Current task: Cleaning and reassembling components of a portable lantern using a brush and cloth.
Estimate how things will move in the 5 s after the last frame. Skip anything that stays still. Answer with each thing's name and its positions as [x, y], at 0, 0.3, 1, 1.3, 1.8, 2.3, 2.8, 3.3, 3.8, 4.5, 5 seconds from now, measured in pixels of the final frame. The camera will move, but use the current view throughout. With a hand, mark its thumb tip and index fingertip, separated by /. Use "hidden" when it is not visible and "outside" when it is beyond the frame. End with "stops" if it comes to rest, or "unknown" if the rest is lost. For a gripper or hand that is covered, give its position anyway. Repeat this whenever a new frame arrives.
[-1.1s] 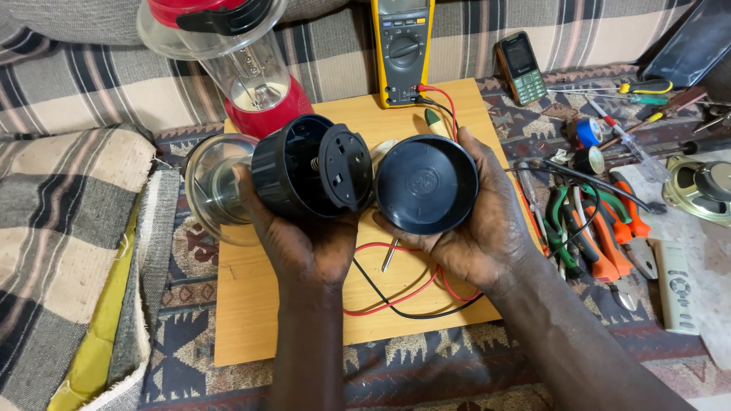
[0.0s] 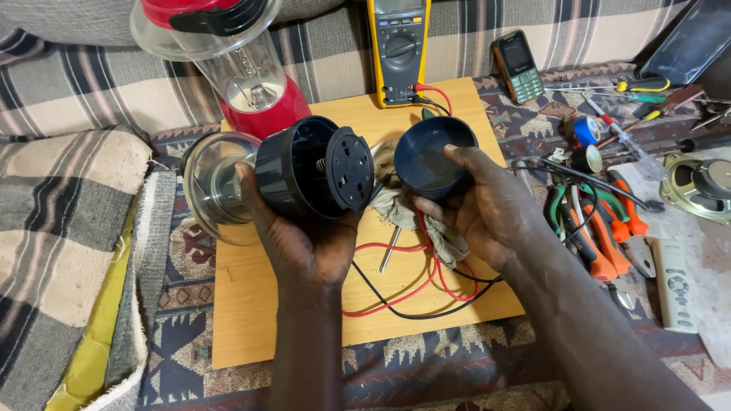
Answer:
black lantern with clear globe: [265, 177] [267, 177] [270, 175] [268, 172] [269, 173] [271, 175] [267, 175] [273, 175] [277, 175] [287, 168] [283, 168]
round dark blue base cap: [436, 156] [447, 154] [438, 156] [437, 156] [500, 132] stops
black battery holder with springs: [343, 168] [343, 169] [355, 170] [358, 171] [358, 173] [362, 176] [368, 171] [434, 121] [419, 139] [412, 163] [410, 164]
left hand: [242, 169]/[300, 132] [244, 171]/[300, 132] [253, 167]/[310, 128] [260, 162]/[307, 129] [259, 162]/[299, 132] [265, 164]/[306, 135] [262, 160]/[315, 128] [238, 167]/[298, 137] [233, 171]/[307, 136] [235, 167]/[309, 126] [234, 171]/[309, 128]
right hand: [449, 150]/[444, 151] [452, 161]/[450, 151] [447, 160]/[443, 157] [445, 160]/[440, 160] [507, 127]/[530, 124] [484, 143]/[556, 117] [381, 222]/[392, 138] [461, 143]/[432, 115] [447, 151]/[428, 124] [417, 158]/[431, 151] [418, 158]/[433, 148]

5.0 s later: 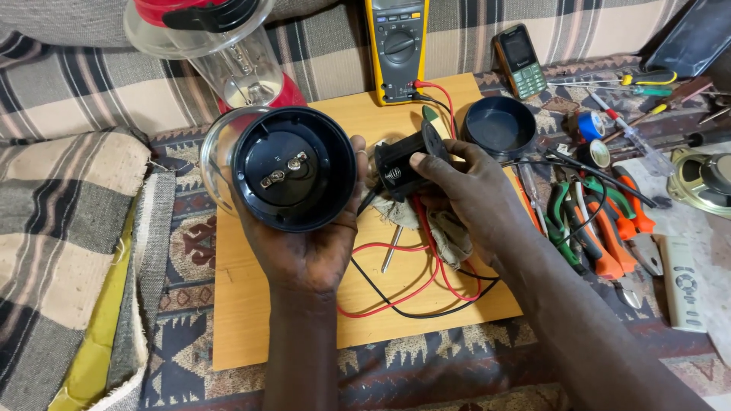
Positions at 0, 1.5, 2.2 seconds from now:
black lantern with clear globe: [282, 167] [268, 157] [285, 150]
left hand: [232, 170]/[308, 126] [301, 157]/[293, 125] [353, 158]/[291, 118]

